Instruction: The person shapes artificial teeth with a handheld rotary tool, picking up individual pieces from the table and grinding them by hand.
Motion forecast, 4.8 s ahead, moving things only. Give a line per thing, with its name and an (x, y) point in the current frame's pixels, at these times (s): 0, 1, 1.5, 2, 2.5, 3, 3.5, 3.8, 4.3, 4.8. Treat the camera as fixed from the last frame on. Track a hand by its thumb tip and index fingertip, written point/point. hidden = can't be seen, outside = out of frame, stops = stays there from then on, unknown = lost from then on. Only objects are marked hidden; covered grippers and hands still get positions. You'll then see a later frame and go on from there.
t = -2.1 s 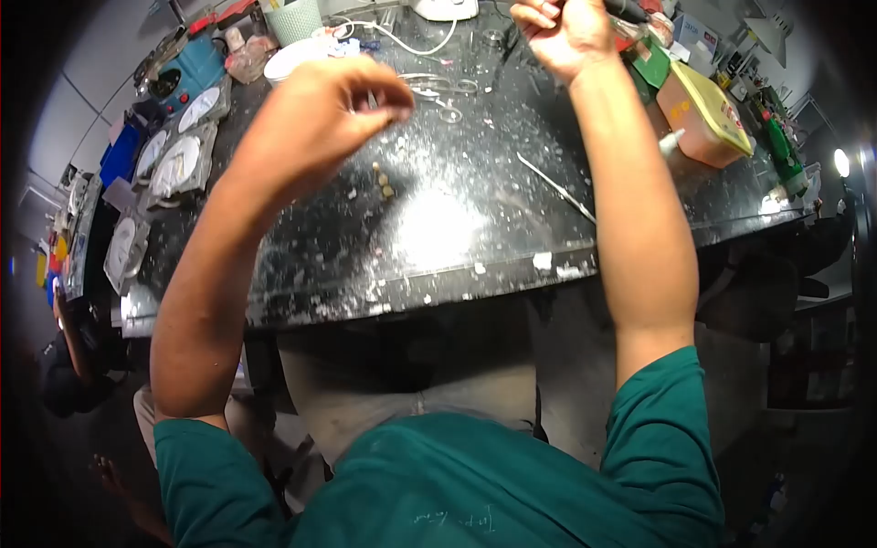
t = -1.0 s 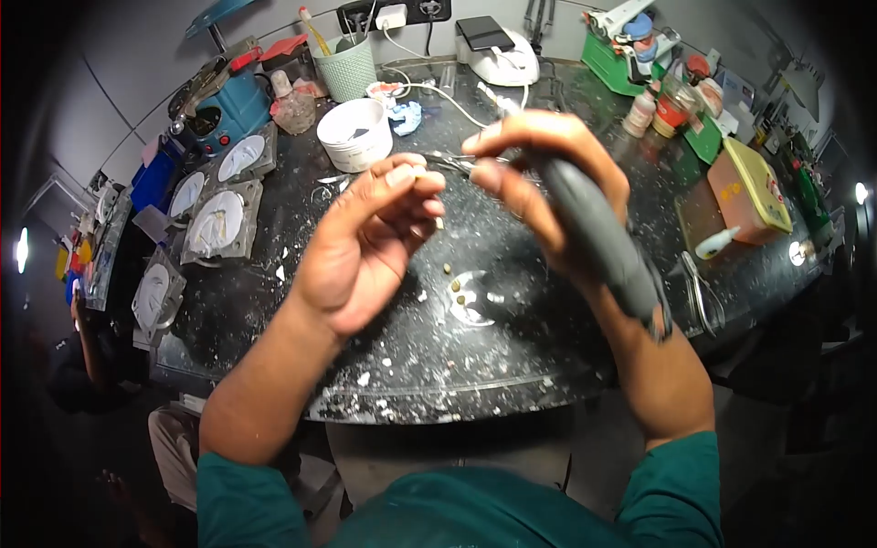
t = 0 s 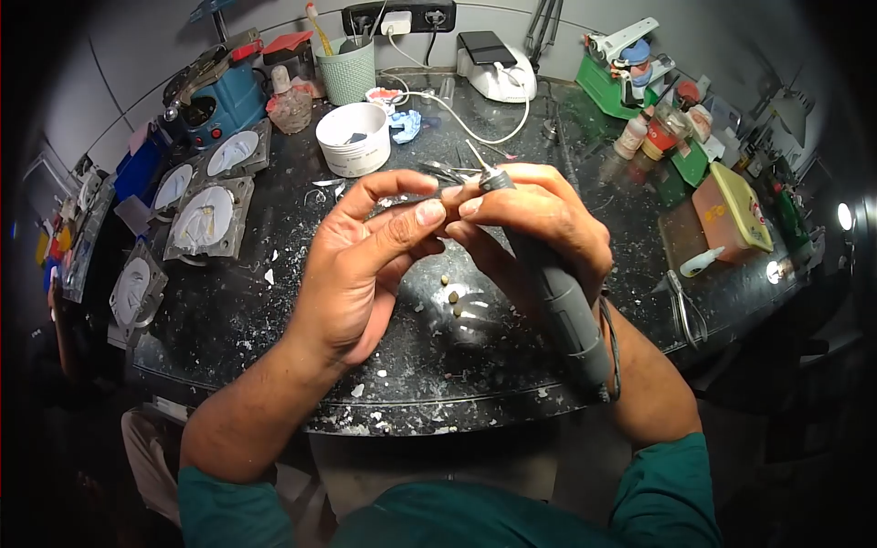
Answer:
gray handheld rotary tool: (551, 285) (567, 273) (562, 273) (559, 277) (563, 279) (569, 280) (571, 282) (573, 282) (578, 281) (584, 278)
small ivory artificial tooth: (449, 200) (432, 206) (435, 206) (434, 208) (436, 211) stops
left hand: (424, 210)/(430, 190) (402, 210)/(424, 182) (407, 217)/(431, 184) (404, 212)/(424, 187) (404, 220)/(423, 189) (411, 225)/(421, 193) stops
right hand: (463, 224)/(483, 209) (486, 262)/(515, 191) (480, 256)/(517, 209) (477, 258)/(510, 210) (480, 261)/(513, 213) (482, 256)/(513, 212) (481, 258)/(512, 215) (476, 262)/(509, 212) (481, 255)/(507, 212) (482, 248)/(511, 216)

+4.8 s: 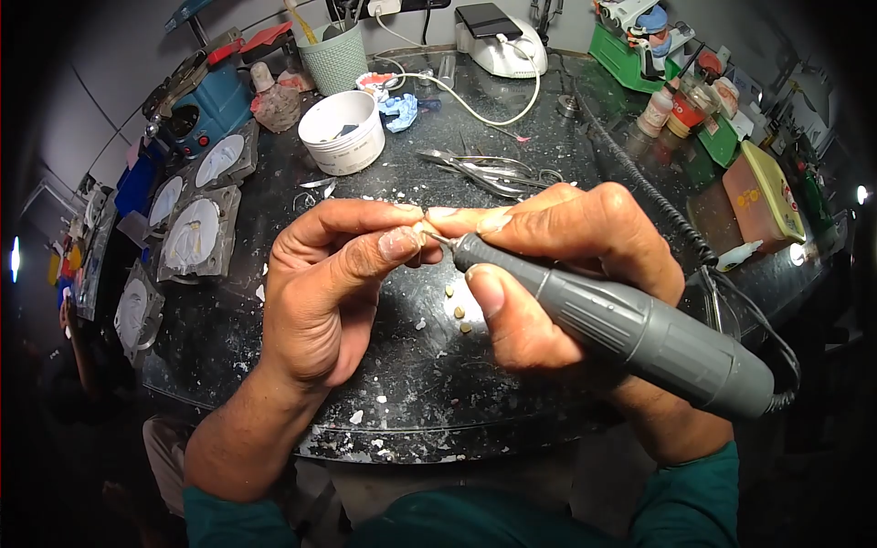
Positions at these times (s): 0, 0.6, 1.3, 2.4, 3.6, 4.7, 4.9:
gray handheld rotary tool: (614, 321) (616, 332) (615, 344) (615, 325) (666, 239) (627, 282) (635, 276)
small ivory artificial tooth: (418, 232) (415, 234) (419, 223) (421, 232) (447, 272) stops
small ivory artificial tooth: (449, 292) (449, 292) (449, 292) (449, 292) (449, 292) (409, 209) (432, 246)
left hand: (389, 245)/(396, 212) (384, 246)/(392, 212) (387, 234)/(408, 198) (392, 241)/(405, 211) (440, 275)/(445, 259) (361, 211)/(416, 183) (416, 225)/(444, 190)
right hand: (476, 276)/(513, 235) (477, 282)/(509, 237) (483, 284)/(519, 238) (480, 274)/(517, 232) (571, 199)/(579, 169) (500, 246)/(522, 202) (515, 229)/(533, 177)

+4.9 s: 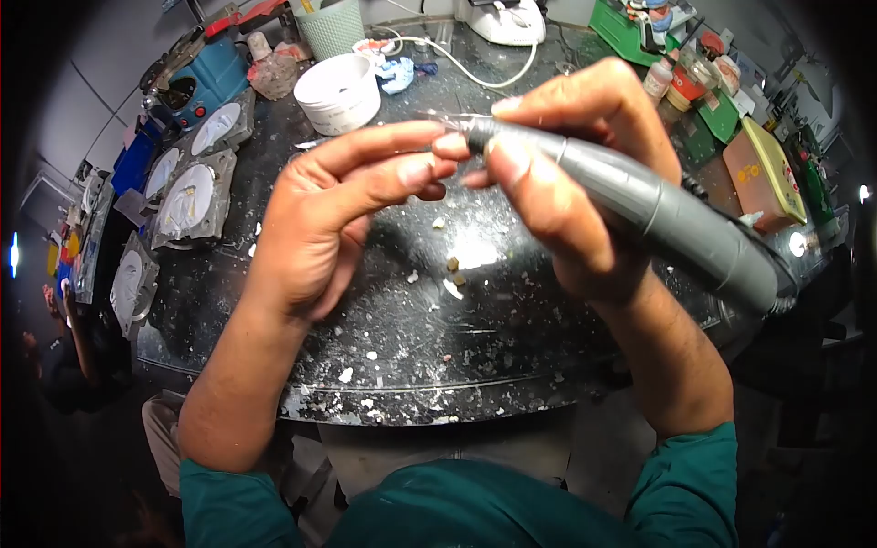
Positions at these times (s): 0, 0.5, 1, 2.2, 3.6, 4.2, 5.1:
gray handheld rotary tool: (633, 203) (649, 176) (654, 175) (637, 175) (623, 208) (586, 234) (588, 232)
small ivory artificial tooth: (421, 179) (455, 247) (442, 248) stops
small ivory artificial tooth: (434, 191) (434, 191) (434, 191) (423, 156) (405, 115) (415, 129) (426, 129)
left hand: (407, 159)/(435, 130) (444, 245)/(452, 231) (411, 192)/(431, 172) (419, 159)/(415, 151) (365, 113)/(397, 106) (390, 137)/(413, 123) (398, 143)/(416, 121)
right hand: (505, 152)/(523, 104) (519, 140)/(528, 103) (511, 131)/(520, 95) (504, 126)/(512, 98) (490, 143)/(525, 109) (462, 183)/(487, 129) (460, 175)/(484, 129)

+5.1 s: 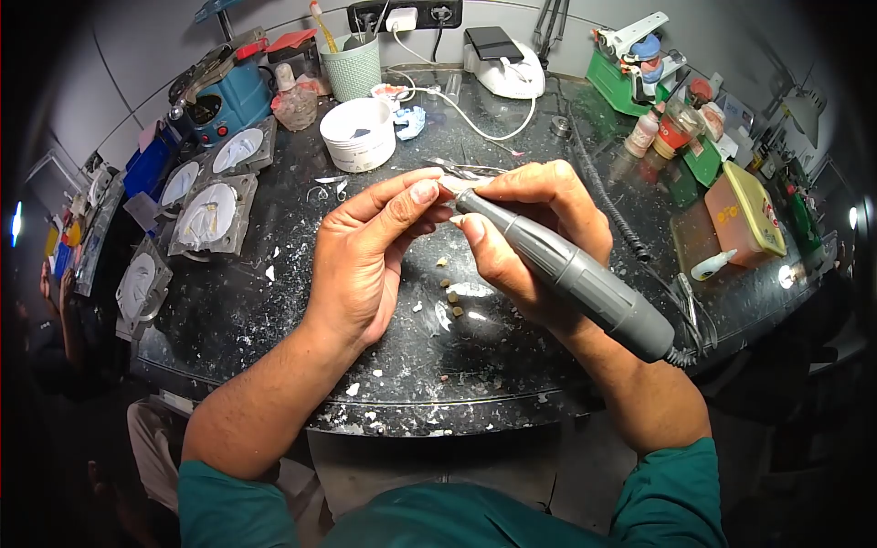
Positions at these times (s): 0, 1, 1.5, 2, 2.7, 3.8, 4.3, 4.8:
gray handheld rotary tool: (565, 271) (576, 284) (569, 284) (571, 284) (574, 286) stops
left hand: (420, 194)/(434, 175) (405, 200)/(433, 174) (411, 206)/(427, 176) stops
right hand: (470, 225)/(490, 191) (490, 246)/(519, 206) (482, 250)/(509, 204) (485, 244)/(503, 205) (481, 241)/(503, 210) (487, 242)/(512, 210) (485, 239)/(508, 208) (482, 237)/(505, 207)

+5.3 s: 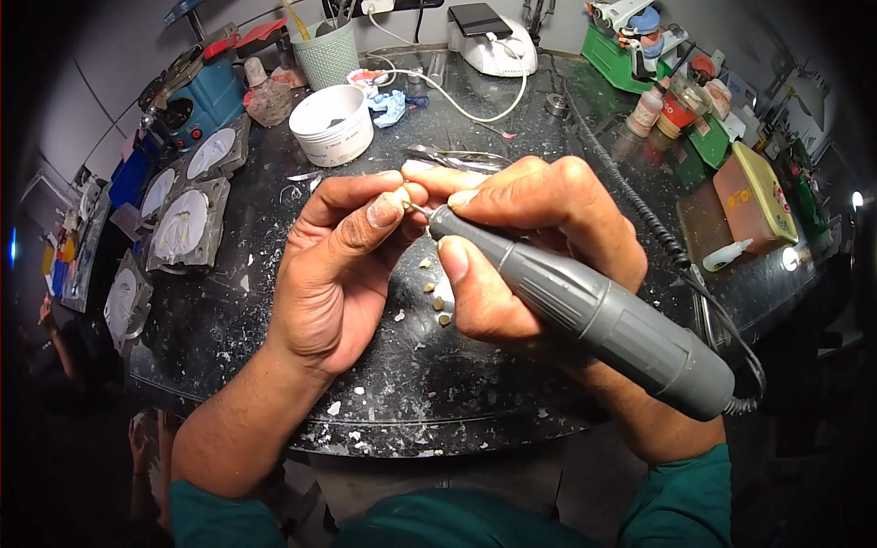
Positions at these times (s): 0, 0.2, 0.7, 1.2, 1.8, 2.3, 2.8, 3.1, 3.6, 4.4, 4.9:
gray handheld rotary tool: (582, 306) (583, 306) (586, 306) (582, 307) (648, 232) (641, 226) (646, 221) (646, 217) (583, 269) (591, 269) (599, 272)
small ivory artificial tooth: (401, 200) (402, 200) (402, 199) (400, 199) (410, 179) (420, 242) stops
small ivory artificial tooth: hidden hidden hidden hidden (412, 228) (412, 220) (413, 214) (417, 194) (405, 184) stops
left hand: (373, 214)/(381, 180) (372, 215)/(382, 179) (372, 215)/(382, 179) (371, 214)/(381, 178) (381, 181)/(398, 165) (413, 242)/(413, 227) (405, 224)/(399, 209) (412, 204)/(406, 192) (391, 175)/(412, 175) (379, 190)/(410, 163) (376, 194)/(411, 161)
right hand: (453, 241)/(482, 206) (454, 244)/(485, 207) (454, 244)/(481, 203) (454, 244)/(481, 203) (541, 165)/(558, 134) (529, 154)/(541, 134) (533, 155)/(543, 129) (525, 157)/(535, 130) (464, 215)/(488, 171) (469, 220)/(498, 171) (473, 213)/(499, 179)

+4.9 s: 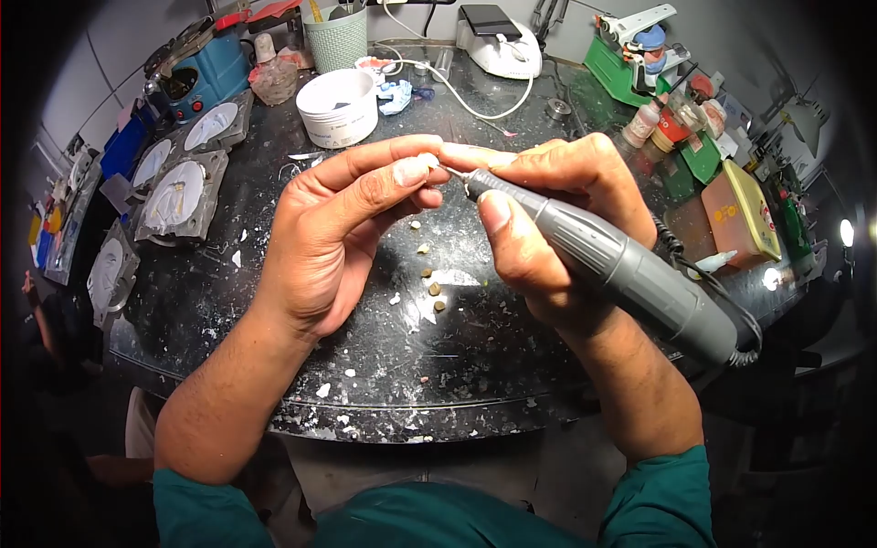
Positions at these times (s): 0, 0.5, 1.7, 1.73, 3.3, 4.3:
right hand: (491, 195)/(519, 165) (488, 200)/(512, 169) (478, 198)/(503, 174) stops

